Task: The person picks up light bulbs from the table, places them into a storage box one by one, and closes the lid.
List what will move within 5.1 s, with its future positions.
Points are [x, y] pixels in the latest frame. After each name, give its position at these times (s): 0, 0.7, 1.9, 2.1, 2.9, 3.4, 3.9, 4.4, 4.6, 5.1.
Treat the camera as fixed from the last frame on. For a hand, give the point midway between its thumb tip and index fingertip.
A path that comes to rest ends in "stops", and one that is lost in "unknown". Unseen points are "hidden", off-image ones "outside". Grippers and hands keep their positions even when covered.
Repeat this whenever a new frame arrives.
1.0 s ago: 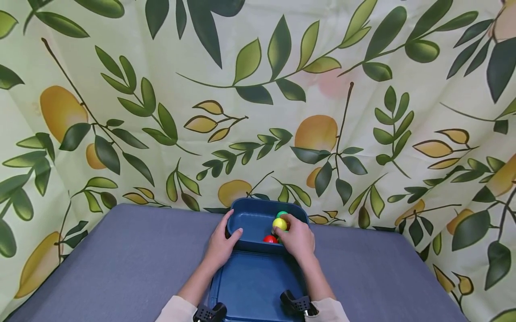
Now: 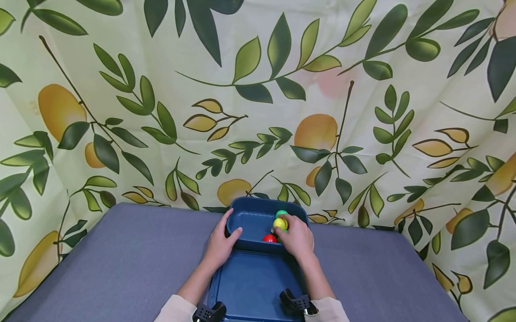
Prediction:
right hand: [279, 223] [281, 224] [282, 219] [286, 216] [313, 216] [321, 250] [313, 277] [310, 294] stops

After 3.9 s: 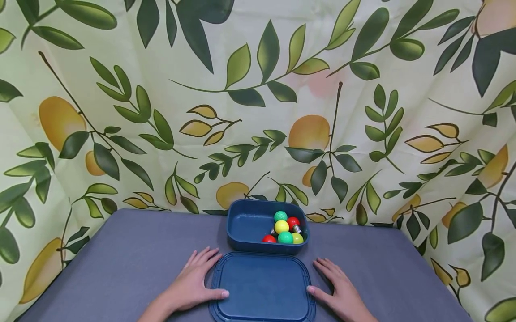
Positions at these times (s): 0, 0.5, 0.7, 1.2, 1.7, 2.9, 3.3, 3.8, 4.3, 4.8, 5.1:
blue storage box lid: [262, 287] [262, 287] [262, 287] [262, 287] [262, 287] [275, 295] [275, 292] [271, 287] [271, 284] [278, 246] [284, 219]
left hand: [228, 274] [227, 290] [226, 289] [226, 289] [226, 288] [234, 298] [236, 292] [234, 282] [236, 284] [233, 239] [246, 210]
right hand: [311, 276] [309, 292] [307, 293] [307, 294] [308, 294] [325, 277] [318, 284] [317, 280] [320, 277] [335, 249] [342, 223]

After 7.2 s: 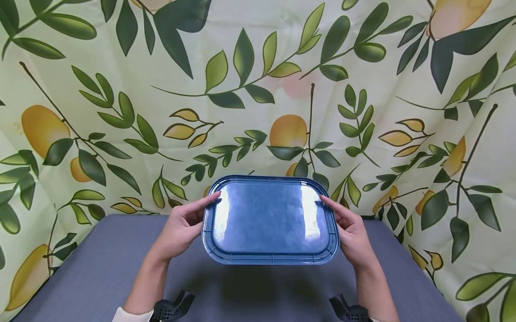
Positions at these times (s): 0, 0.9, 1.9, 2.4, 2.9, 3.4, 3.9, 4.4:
blue storage box lid: [270, 220] [274, 200] [267, 202] [261, 203] [260, 207] [257, 218] [256, 227] [254, 227]
left hand: [219, 209] [220, 204] [227, 199] [223, 197] [231, 204] [232, 213] [229, 221] [228, 220]
right hand: [325, 209] [327, 202] [326, 198] [311, 200] [304, 203] [292, 215] [290, 223] [289, 223]

